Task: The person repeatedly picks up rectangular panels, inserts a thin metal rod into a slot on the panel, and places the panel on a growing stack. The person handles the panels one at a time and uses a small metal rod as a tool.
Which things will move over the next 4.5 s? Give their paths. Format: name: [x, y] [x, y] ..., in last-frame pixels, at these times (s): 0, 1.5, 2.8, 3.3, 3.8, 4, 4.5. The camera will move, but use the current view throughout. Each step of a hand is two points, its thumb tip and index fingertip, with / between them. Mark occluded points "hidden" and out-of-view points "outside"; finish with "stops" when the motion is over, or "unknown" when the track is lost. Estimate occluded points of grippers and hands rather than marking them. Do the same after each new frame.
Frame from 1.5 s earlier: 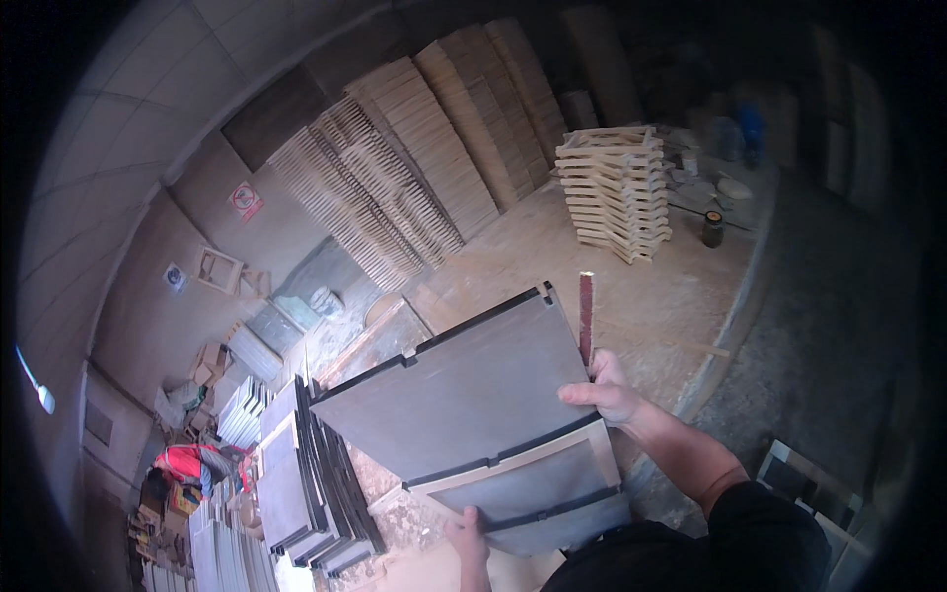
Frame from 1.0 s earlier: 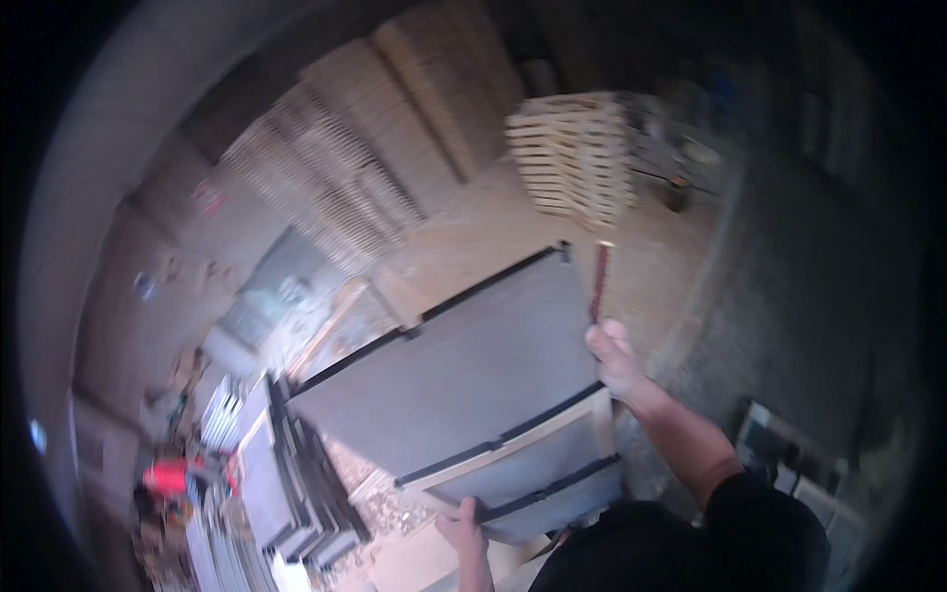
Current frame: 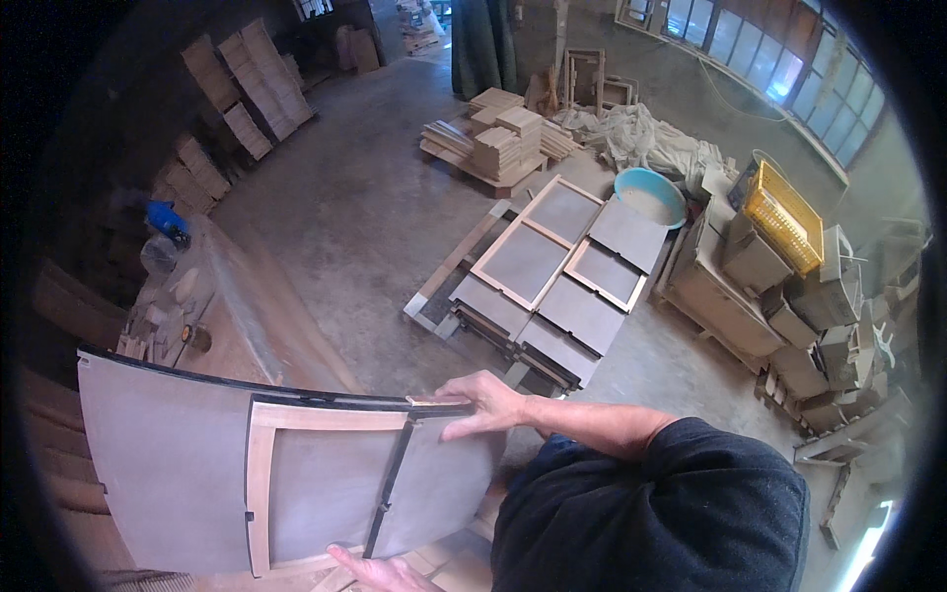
gray folding panel with wooden frame: [318, 488] [448, 308] [537, 234] [531, 241] [536, 243] [541, 236] [535, 241]
thin reddish flat rod tool: [436, 400] [610, 305] [590, 183] [586, 200] [589, 197] [596, 185] hidden
left hand: [326, 546]/[328, 533] [456, 365]/[472, 351] [555, 283]/[551, 289] [523, 330]/[511, 336] [531, 331]/[518, 344] [531, 322]/[509, 336] [579, 363]/[571, 385]
right hand: [446, 438]/[440, 401] [602, 326]/[613, 324] [597, 198]/[599, 196] [595, 211]/[599, 204] [597, 210]/[600, 205] [598, 196]/[604, 187] [624, 326]/[628, 328]

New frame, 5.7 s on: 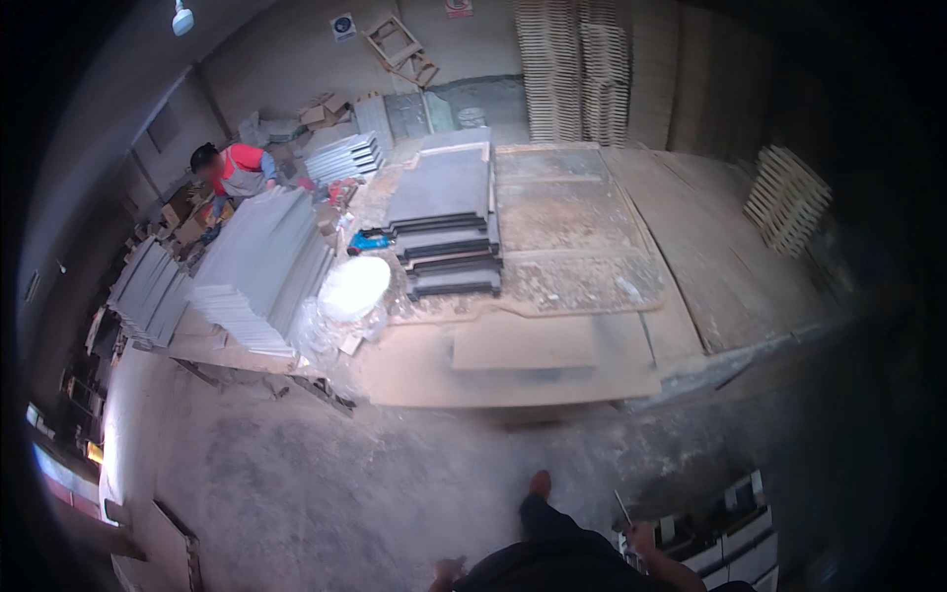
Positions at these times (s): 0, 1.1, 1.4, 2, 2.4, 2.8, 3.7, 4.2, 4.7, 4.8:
gray folding panel with wooden frame: [448, 160] [448, 160] [451, 165] [428, 188] [426, 201] [435, 204] [620, 159] [778, 317] [800, 310] [780, 288]
thin reddish flat rod tool: [624, 511] [596, 520] [583, 506] [570, 451] [575, 451] [572, 479] [736, 420] [862, 391] [898, 319] [884, 287]
left hand: [470, 560]/[465, 554] [375, 219]/[372, 233] [393, 221]/[390, 233] [401, 285]/[405, 287] [394, 269]/[408, 271] [404, 268]/[415, 269] [567, 319]/[561, 283] [677, 353]/[688, 330] [700, 307]/[708, 293] [690, 293]/[694, 284]
right hand: [627, 522]/[623, 529] [582, 523]/[570, 534] [571, 511]/[561, 525] [560, 459]/[557, 474] [564, 463]/[564, 479] [562, 492]/[564, 494] [715, 423]/[701, 431] [845, 370]/[822, 374] [872, 316]/[863, 310] [857, 287]/[849, 286]

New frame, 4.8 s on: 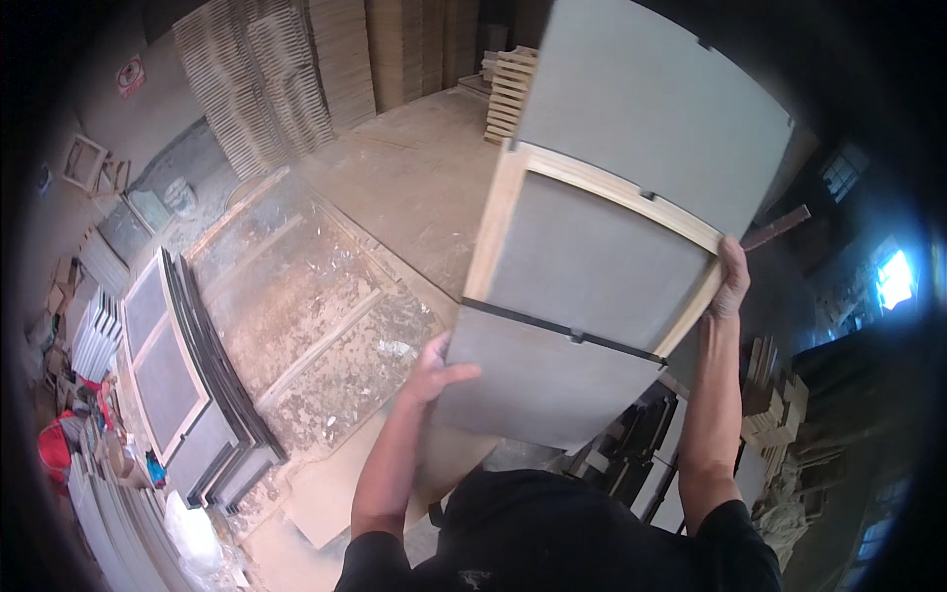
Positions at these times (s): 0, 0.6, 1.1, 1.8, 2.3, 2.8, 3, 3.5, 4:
gray folding panel with wooden frame: [595, 259] [476, 252] [448, 250] [413, 279] [406, 288] [411, 307] [406, 336] [404, 347] [411, 322]
thin reddish flat rod tool: [775, 228] [652, 169] [587, 150] [521, 168] [530, 148] [582, 155] [583, 182] [575, 201] [578, 199]
left hand: [478, 370]/[476, 333] [400, 338]/[386, 321] [401, 340]/[377, 344] [389, 380]/[363, 394] [381, 410]/[347, 415] [377, 400]/[338, 402] [395, 399]/[340, 407] [411, 398]/[347, 418] [503, 373]/[423, 379]
right hand: [730, 239]/[711, 234] [589, 185]/[580, 187] [540, 169]/[530, 176] [487, 190]/[471, 200] [506, 167]/[470, 176] [527, 192]/[502, 174] [518, 224]/[497, 200] [507, 247]/[491, 221] [511, 239]/[497, 214]

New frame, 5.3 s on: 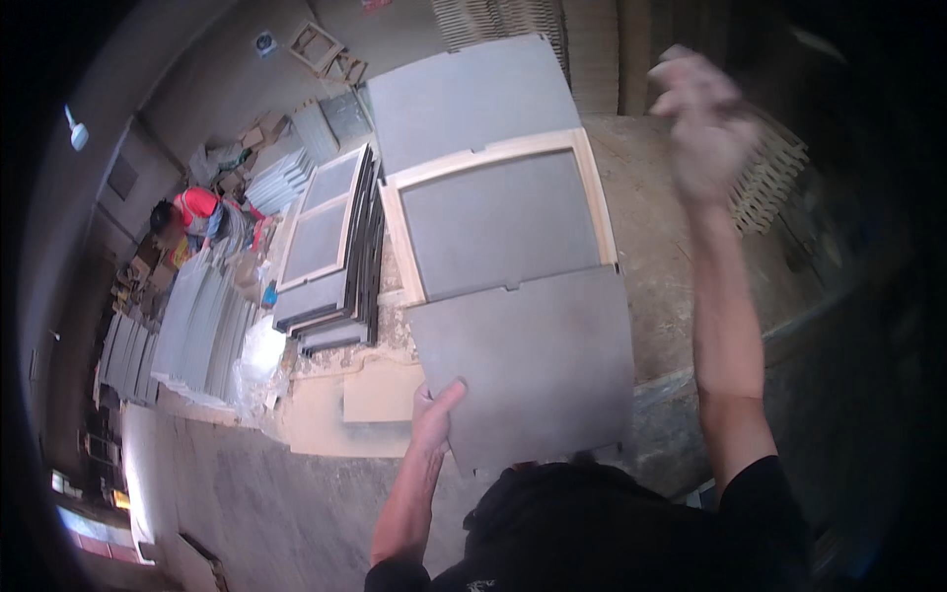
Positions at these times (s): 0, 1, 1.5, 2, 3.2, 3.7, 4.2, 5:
gray folding panel with wooden frame: [500, 225] [398, 232] [342, 264] [339, 278] [385, 271] [414, 256] [418, 247] [414, 239]
thin reddish flat rod tool: hidden [687, 199] [402, 422] [402, 434] [433, 418] [447, 403] [535, 346] [601, 280]
left hand: [458, 381]/[458, 368] [423, 416]/[418, 400] [409, 437]/[399, 417] [410, 448]/[402, 430] [434, 435]/[423, 421] [448, 423]/[439, 407] [439, 415]/[431, 402] [429, 409]/[420, 391]
right hand: [668, 80]/[664, 80] [514, 246]/[504, 208] [418, 352]/[386, 338] [416, 365]/[381, 355] [443, 362]/[415, 344] [462, 345]/[440, 326] [520, 296]/[525, 259] [565, 308]/[559, 300]

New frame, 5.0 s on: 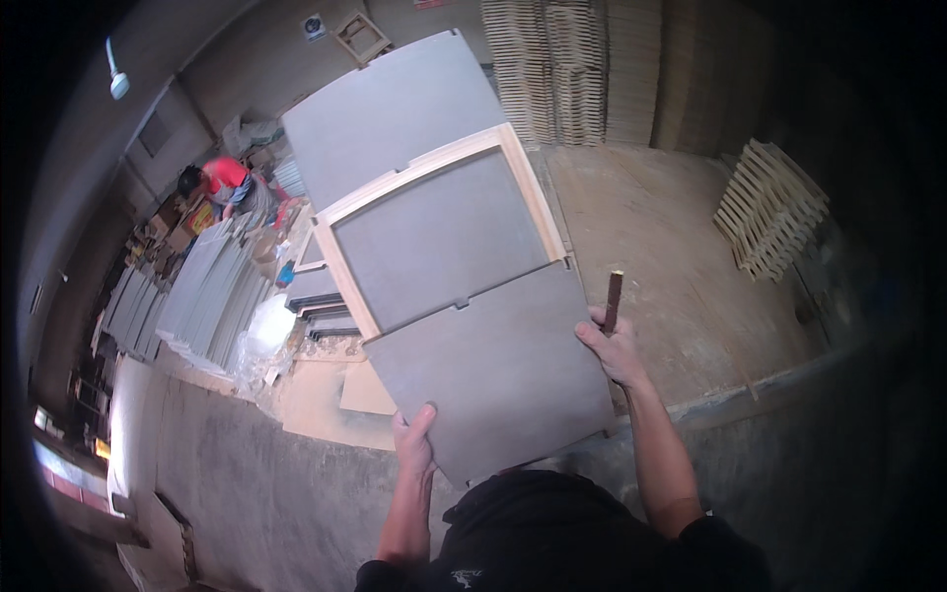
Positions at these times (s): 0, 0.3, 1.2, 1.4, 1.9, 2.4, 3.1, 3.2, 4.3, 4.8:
gray folding panel with wooden frame: [440, 240] [442, 235] [550, 277] [560, 284] [575, 295] [604, 334] [692, 354] [695, 354] [650, 357] [606, 342]
thin reddish flat rod tool: [613, 303] [618, 304] [742, 168] [756, 195] [777, 330] [825, 384] [821, 378] [815, 377] [819, 346] [813, 327]
left hand: [429, 407]/[423, 388] [425, 408]/[418, 386] [451, 407]/[449, 379] [459, 387]/[457, 363] [517, 370]/[464, 310] [525, 368]/[507, 323] [562, 424]/[572, 421] [565, 426]/[574, 427] [526, 386]/[518, 354] [526, 365]/[513, 321]
right hand: [576, 326]/[570, 318] [582, 324]/[572, 310] [694, 170]/[657, 160] [690, 205]/[676, 191] [677, 299]/[692, 272] [751, 328]/[755, 313] [788, 334]/[788, 326] [783, 337]/[782, 328] [772, 323]/[774, 305] [750, 332]/[747, 294]

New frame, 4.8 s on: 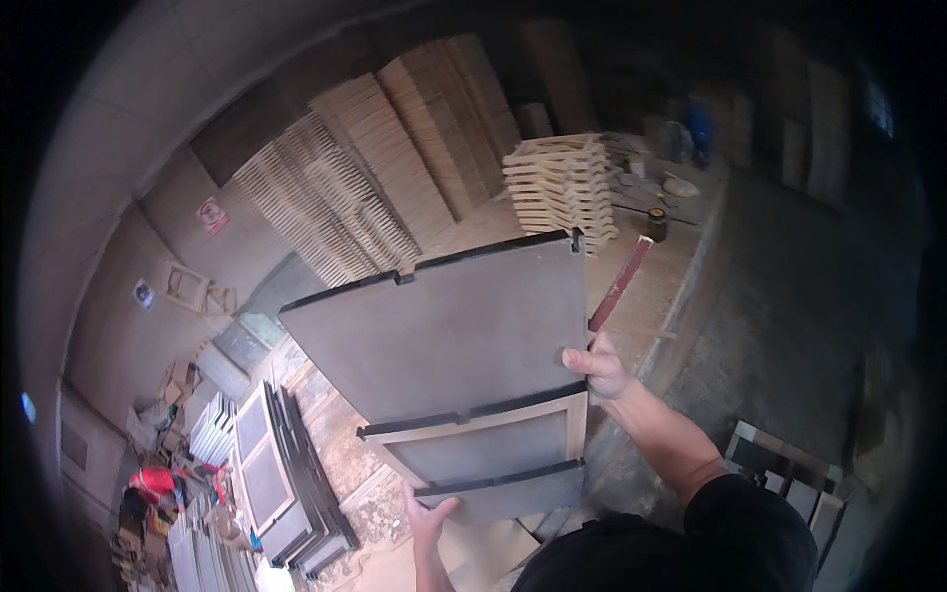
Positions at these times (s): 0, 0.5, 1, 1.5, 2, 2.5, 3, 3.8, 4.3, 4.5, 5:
gray folding panel with wooden frame: [481, 447] [483, 453] [436, 405] [402, 421] [365, 449] [347, 470] [338, 476] [267, 520] [273, 505] [277, 496] [305, 467]
thin reddish flat rod tool: [620, 284] [573, 272] [572, 323] [549, 403] [443, 545] [438, 555] [432, 545] [544, 502] [547, 505] [548, 507] [536, 520]
left hand: [456, 498]/[423, 474] [475, 510]/[454, 497] [444, 492]/[435, 486] [421, 505]/[419, 499] [403, 530]/[402, 523] [397, 546]/[393, 539] [392, 550]/[390, 542] [341, 583]/[333, 582] [338, 573]/[333, 570] [336, 562]/[327, 562] [344, 539]/[329, 540]
right hand: [561, 355]/[542, 324] [529, 318]/[521, 321] [548, 343]/[542, 352] [531, 401]/[530, 372] [446, 509]/[418, 486] [434, 517]/[401, 505] [430, 509]/[395, 493] [547, 497]/[536, 481] [553, 502]/[542, 489] [547, 507]/[537, 491] [539, 516]/[532, 499]

